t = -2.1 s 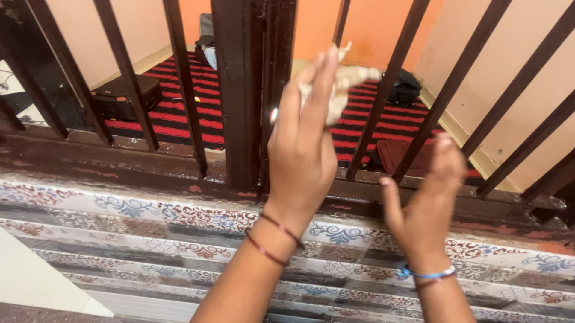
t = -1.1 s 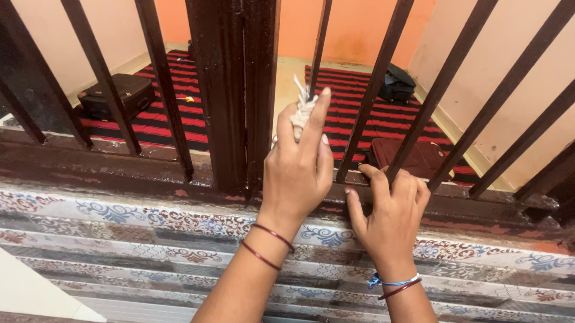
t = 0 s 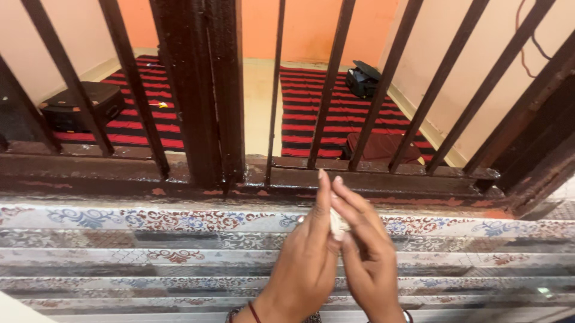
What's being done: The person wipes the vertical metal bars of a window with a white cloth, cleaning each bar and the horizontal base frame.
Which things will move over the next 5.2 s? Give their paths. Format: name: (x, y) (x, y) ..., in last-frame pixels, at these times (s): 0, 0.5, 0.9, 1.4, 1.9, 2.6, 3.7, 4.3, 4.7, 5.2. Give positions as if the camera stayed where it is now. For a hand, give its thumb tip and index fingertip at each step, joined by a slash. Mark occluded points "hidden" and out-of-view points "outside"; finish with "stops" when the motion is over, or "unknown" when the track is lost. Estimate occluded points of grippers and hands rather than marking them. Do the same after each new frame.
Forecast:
small white cloth: (337, 224) (520, 76) (465, 104) (424, 166) (425, 170) (427, 175) (456, 175) outside (531, 136) (488, 177)
left hand: (333, 234)/(319, 173) (346, 165)/(306, 104) (338, 173)/(309, 115) (337, 176)/(310, 118) (335, 177)/(311, 122) (336, 179)/(311, 122) (337, 179)/(312, 125) stops
right hand: (345, 235)/(333, 198) (529, 89)/(524, 66) (466, 120)/(465, 98) (427, 180)/(421, 159) (532, 54)/(527, 51) (431, 184)/(426, 169) (461, 182)/(460, 167) outside (518, 145)/(515, 142) (491, 182)/(488, 170)

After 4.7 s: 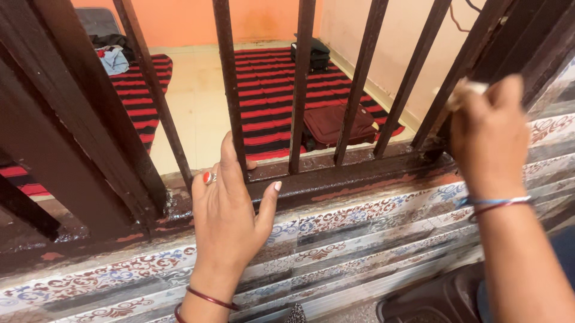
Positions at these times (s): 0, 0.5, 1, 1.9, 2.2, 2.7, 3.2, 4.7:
small white cloth: (471, 90) (436, 142) (409, 132) (355, 155) (341, 165) (314, 158) (289, 162) (245, 98)
left hand: (275, 185)/(228, 130) (274, 185)/(225, 130) (274, 184)/(223, 127) (274, 185)/(221, 126) (272, 183)/(219, 125) (273, 187)/(220, 128) (272, 183)/(224, 134) (251, 182)/(219, 140)
right hand: (459, 103)/(456, 100) (439, 146)/(434, 134) (420, 145)/(411, 124) (370, 165)/(363, 150) (350, 159)/(347, 147) (331, 166)/(320, 149) (310, 166)/(297, 151) (259, 132)/(231, 109)

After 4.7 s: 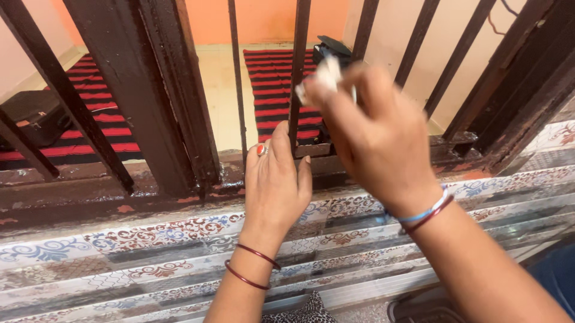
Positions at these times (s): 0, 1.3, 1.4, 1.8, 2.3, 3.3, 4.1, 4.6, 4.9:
small white cloth: (323, 79) (432, 27) (427, 36) (412, 63) (381, 145) (428, 108) (503, 49) (480, 93) (451, 136)
right hand: (330, 108)/(313, 86) (464, 71)/(455, 56) (472, 50)/(465, 33) (424, 84)/(416, 74) (391, 161)/(380, 148) (436, 123)/(430, 114) (516, 87)/(507, 72) (478, 118)/(473, 106) (450, 150)/(447, 140)

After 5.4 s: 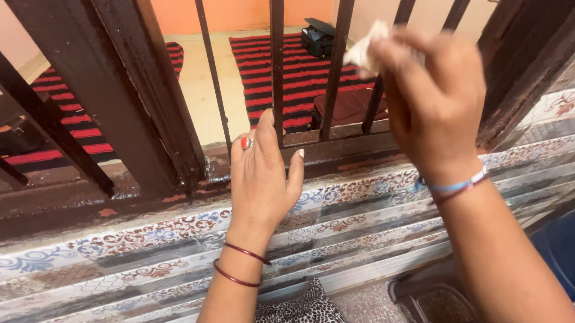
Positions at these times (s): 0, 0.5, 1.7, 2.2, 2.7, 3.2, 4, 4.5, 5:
small white cloth: (368, 49) (350, 93) (326, 44) (315, 118) (277, 106) (269, 120) (223, 92) (217, 140) (238, 166)
left hand: (297, 153)/(266, 110) (298, 149)/(265, 106) (298, 152)/(266, 109) (298, 153)/(263, 108) (298, 156)/(274, 120) (292, 152)/(276, 122) (288, 198)/(280, 161) (296, 201)/(285, 158) (295, 211)/(283, 171)
right hand: (395, 68)/(385, 55) (358, 103)/(347, 96) (351, 70)/(336, 47) (330, 130)/(319, 115) (297, 122)/(290, 106) (286, 129)/(277, 115) (253, 106)/(235, 89) (232, 154)/(218, 135) (247, 170)/(242, 154)

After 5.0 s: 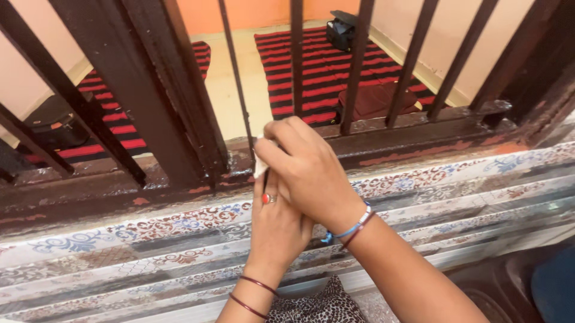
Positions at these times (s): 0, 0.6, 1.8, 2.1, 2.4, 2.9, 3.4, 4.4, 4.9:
small white cloth: (261, 160) (343, 114) (372, 114) (356, 125) (358, 128) (430, 127) (401, 124) (424, 112) (435, 106)
left hand: (314, 206)/(304, 166) (317, 190)/(312, 161) stops
right hand: (268, 163)/(265, 147) (349, 133)/(340, 119) (386, 124)/(381, 110) (366, 136)/(356, 115) (369, 142)/(359, 121) (447, 134)/(434, 119) (408, 134)/(398, 113) (456, 126)/(447, 106) (446, 130)/(443, 113)

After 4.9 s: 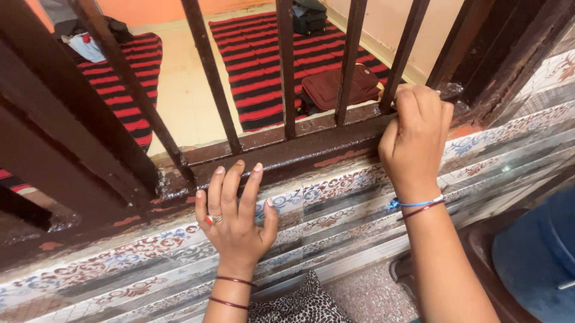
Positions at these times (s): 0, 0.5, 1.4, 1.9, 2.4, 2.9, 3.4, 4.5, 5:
small white cloth: (386, 92) (426, 105) (468, 88) (386, 123) (238, 159) (217, 173) (399, 121) outside (293, 94)
left hand: (267, 198)/(259, 167) (265, 202)/(258, 166) (262, 202)/(256, 166) (264, 207)/(257, 166) (271, 224)/(226, 190) (233, 244)/(195, 206) (221, 181)/(140, 137) (218, 147)/(166, 116) (211, 144)/(163, 118)
right hand: (400, 117)/(395, 98) (443, 115)/(425, 105) (436, 107)/(428, 94) (406, 134)/(399, 123) (257, 182)/(244, 156) (232, 197)/(224, 174) (407, 137)/(400, 124) (304, 12)/outside (298, 118)/(280, 89)

